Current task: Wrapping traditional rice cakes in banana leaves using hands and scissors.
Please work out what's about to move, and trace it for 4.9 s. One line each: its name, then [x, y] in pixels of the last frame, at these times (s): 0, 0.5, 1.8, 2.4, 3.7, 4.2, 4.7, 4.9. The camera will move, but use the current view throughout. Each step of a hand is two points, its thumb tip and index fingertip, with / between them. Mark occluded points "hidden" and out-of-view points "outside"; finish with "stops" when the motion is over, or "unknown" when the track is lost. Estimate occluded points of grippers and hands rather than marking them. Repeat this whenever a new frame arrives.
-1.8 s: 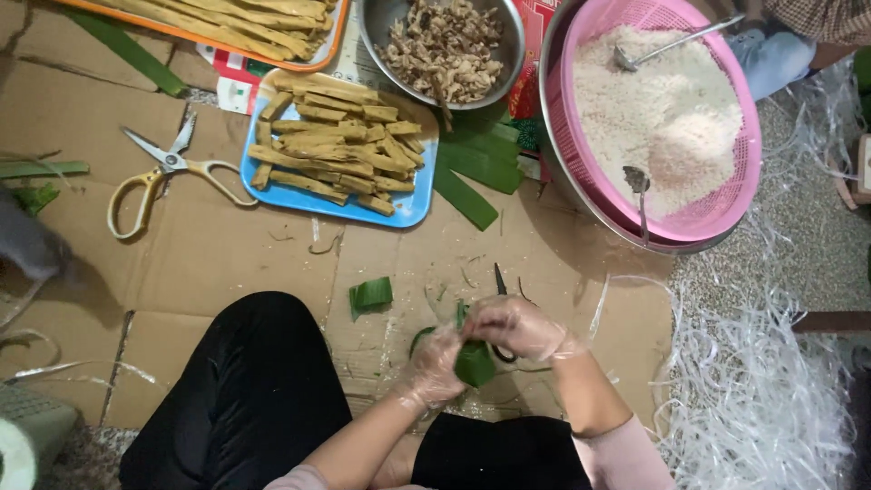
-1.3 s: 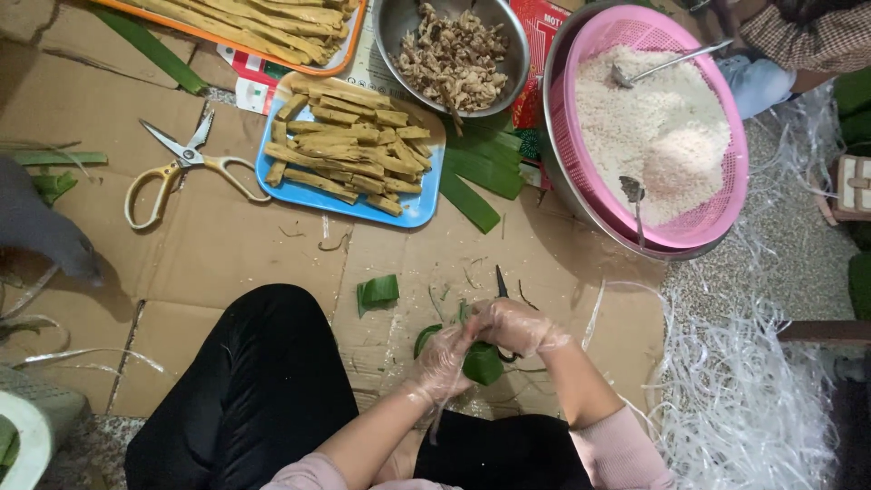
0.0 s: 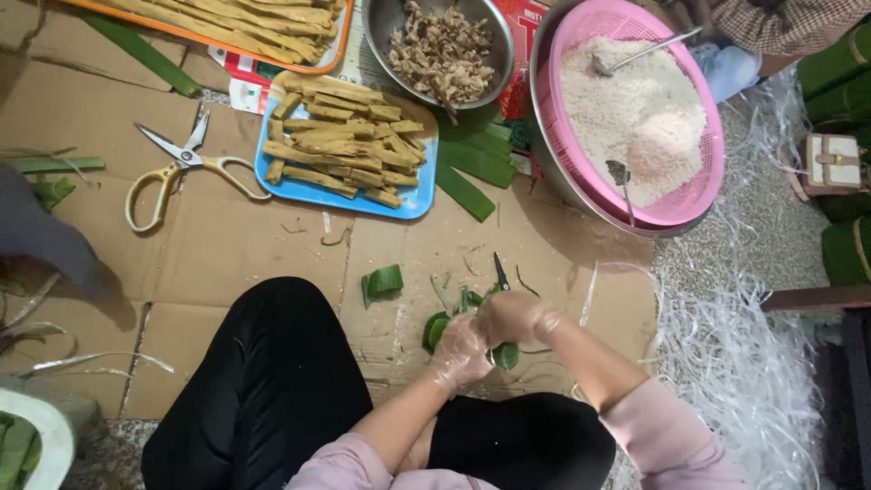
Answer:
banana leaf wrapped rice roll: [490, 351] [484, 324] [459, 314] [492, 305] [464, 333] [464, 350] stops
white plastic tying string: [490, 357] [491, 362] [451, 327] [487, 311] [468, 303] hidden hidden hidden
left hand: [502, 361]/[496, 338] [494, 338]/[484, 306] [435, 303]/[430, 299] [496, 312]/[478, 287] [465, 288]/[462, 290] [471, 285]/[469, 293] [474, 282]/[468, 284] [462, 287]/[454, 297]
right hand: [479, 353]/[492, 337] [497, 311]/[493, 310] [476, 336]/[497, 312] [505, 325]/[505, 317] [473, 296]/[468, 289] [464, 295]/[462, 295] stops

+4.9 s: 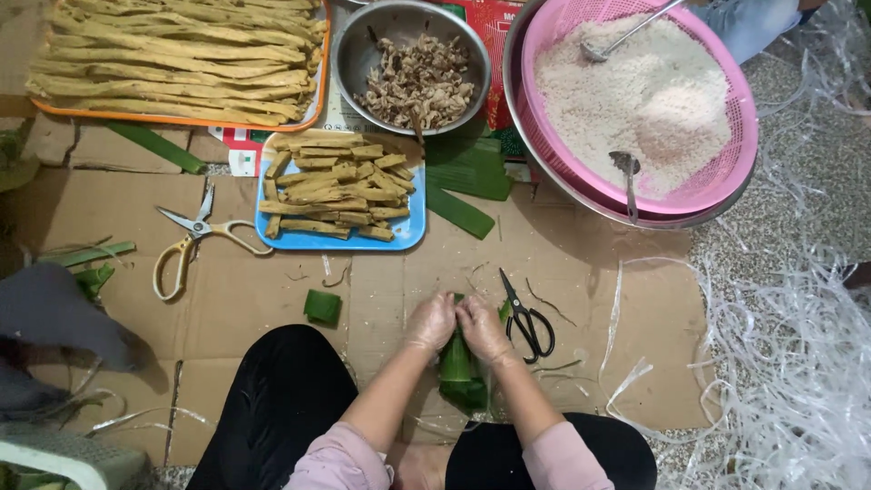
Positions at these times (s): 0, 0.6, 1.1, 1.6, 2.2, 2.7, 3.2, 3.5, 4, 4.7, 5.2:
banana leaf wrapped rice roll: [459, 357] [461, 371] [464, 365] [461, 368] [463, 371] [460, 368] [463, 369] [466, 372] [467, 372] [468, 379] [465, 371]
white plastic tying string: hidden [463, 325] [449, 335] [452, 324] [460, 326] [455, 324] [449, 319] [452, 323] [458, 329] stops
left hand: [449, 298]/[446, 309] [459, 331]/[461, 330] [459, 321]/[457, 321] [466, 327]/[444, 334] [454, 330]/[437, 339] [453, 330]/[438, 338] [451, 327]/[434, 337] [466, 324]/[462, 329] [454, 335]/[455, 328] [457, 333]/[457, 328] [448, 326]/[449, 324]
right hand: [456, 308]/[457, 310] [465, 305]/[466, 296] [461, 332]/[460, 331] [469, 300]/[469, 319] [489, 287]/[481, 311] [457, 327]/[462, 325] [447, 325]/[452, 316] [456, 326]/[454, 321] [455, 327]/[462, 322] [460, 329]/[458, 326] [467, 334]/[463, 329]

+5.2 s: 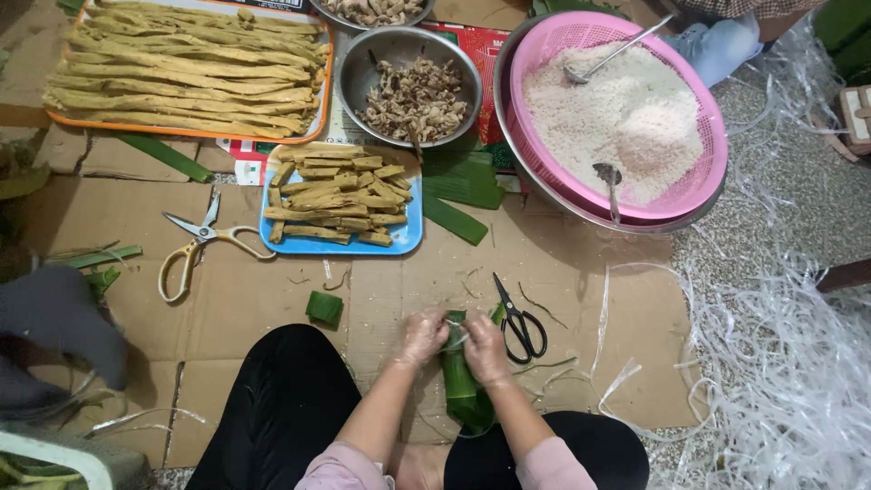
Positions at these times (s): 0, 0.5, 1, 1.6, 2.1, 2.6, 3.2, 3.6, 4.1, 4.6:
banana leaf wrapped rice roll: [461, 370] [463, 374] [450, 351] [451, 354] [451, 354] [469, 374] [470, 350] [471, 353] [465, 373] [468, 380]
black scissors: [516, 318] [516, 318] [516, 318] [518, 322] [483, 387] [640, 382] outside [533, 390] [496, 406] [493, 419]
white plastic tying string: [456, 332] [480, 355] [462, 333] [444, 310] [446, 316] [448, 311] [452, 305] hidden hidden hidden
left hand: [445, 324]/[446, 322] [466, 335]/[457, 335] [457, 311]/[446, 329] [444, 328]/[439, 334] [438, 334]/[441, 342] [481, 330]/[480, 298] [475, 369]/[483, 360] [476, 368]/[486, 335] [452, 392]/[471, 341] [469, 393]/[475, 353]
right hand: [463, 331]/[459, 326] [494, 332]/[475, 344] [452, 382]/[454, 370] [513, 341]/[520, 344] [466, 376]/[484, 406] [615, 383]/[621, 372] outside [525, 403]/[520, 401] [490, 411]/[479, 426] [494, 429]/[491, 427]

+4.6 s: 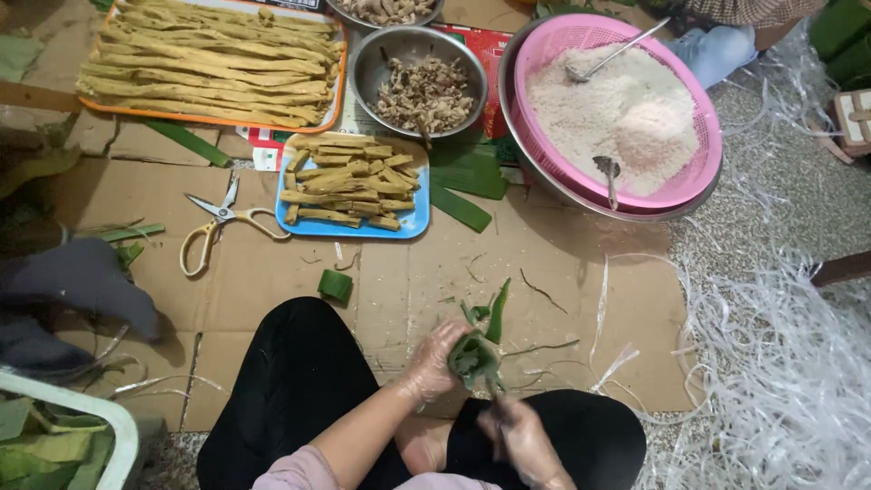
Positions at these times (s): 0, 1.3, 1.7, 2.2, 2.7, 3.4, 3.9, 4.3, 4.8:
banana leaf wrapped rice roll: [470, 358] [472, 353] [472, 353] [476, 330] [481, 328] [484, 330] [480, 332] [467, 328] [471, 350]
black scissors: [495, 400] [519, 386] [493, 401] [548, 382] [529, 349] [528, 346] [522, 351] [522, 338] [527, 337]
curved banana leaf offcut: hidden hidden hidden hidden hidden hidden [493, 313] [492, 289] [492, 289]
left hand: [471, 371]/[476, 331] [471, 364]/[480, 328] [481, 368]/[483, 325] [488, 347]/[492, 319] [488, 346]/[494, 335] [491, 350]/[502, 333] [490, 351]/[502, 328] [492, 339]/[490, 319] [476, 381]/[474, 309]
right hand: [496, 409]/[492, 408] [507, 396]/[498, 395] [496, 412]/[488, 404] [534, 425]/[555, 382] [517, 395]/[538, 339] [513, 370]/[530, 337] [504, 367]/[525, 354] [523, 348]/[530, 344] [467, 363]/[482, 318]

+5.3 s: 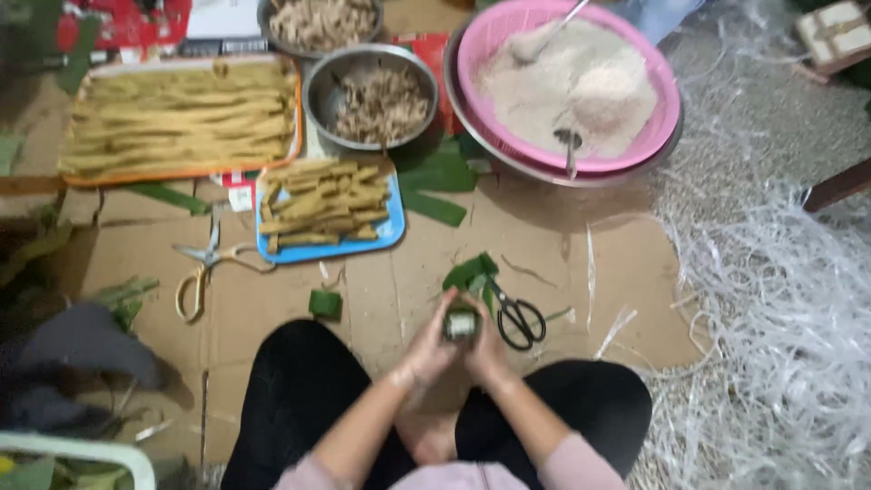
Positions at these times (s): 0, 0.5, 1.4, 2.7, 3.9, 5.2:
banana leaf wrapped rice roll: [460, 325] [458, 297] [460, 325] [454, 320] [452, 316] [448, 310]
left hand: [467, 348]/[457, 293] [461, 323]/[459, 283] [458, 343]/[443, 292] [448, 317]/[456, 304] [448, 312]/[457, 297] [444, 315]/[435, 297]
right hand: [458, 337]/[463, 300] [469, 318]/[470, 281] [462, 338]/[459, 309] [452, 318]/[454, 311] [454, 312]/[446, 306] [447, 309]/[450, 307]

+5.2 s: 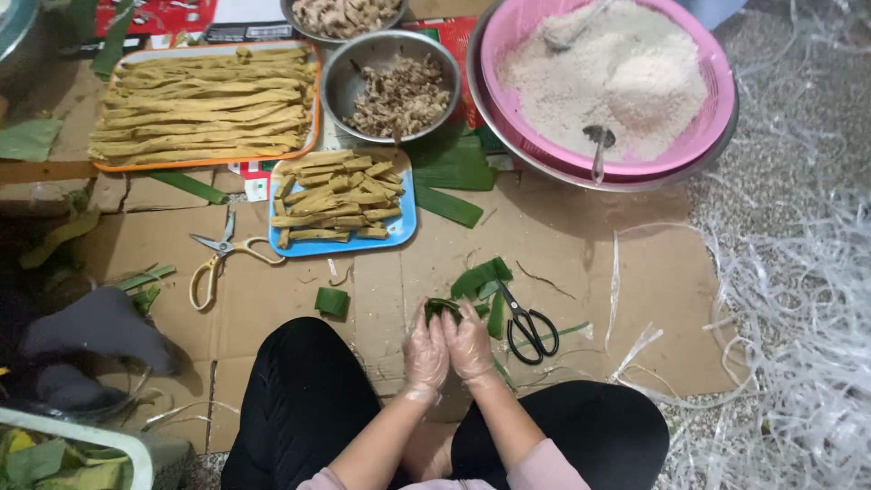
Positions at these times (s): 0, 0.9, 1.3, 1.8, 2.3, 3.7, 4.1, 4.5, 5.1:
banana leaf wrapped rice roll: [444, 314] [457, 316] [458, 314] [458, 318] [461, 320] [449, 320] [446, 321] [441, 318] [438, 312]
left hand: [438, 320]/[430, 300] [447, 354]/[439, 299] [444, 334]/[442, 299] [442, 322]/[444, 298] [446, 314]/[450, 299] [448, 325]/[443, 305] [447, 327]/[441, 310] [439, 329]/[443, 305] [439, 313]/[438, 290]
right hand: [443, 314]/[447, 311] [458, 318]/[453, 310] [445, 318]/[451, 312] [451, 315]/[457, 316] [481, 317]/[470, 318] [454, 318]/[436, 300] [457, 312]/[425, 297] [448, 334]/[427, 304] [470, 309]/[451, 278]

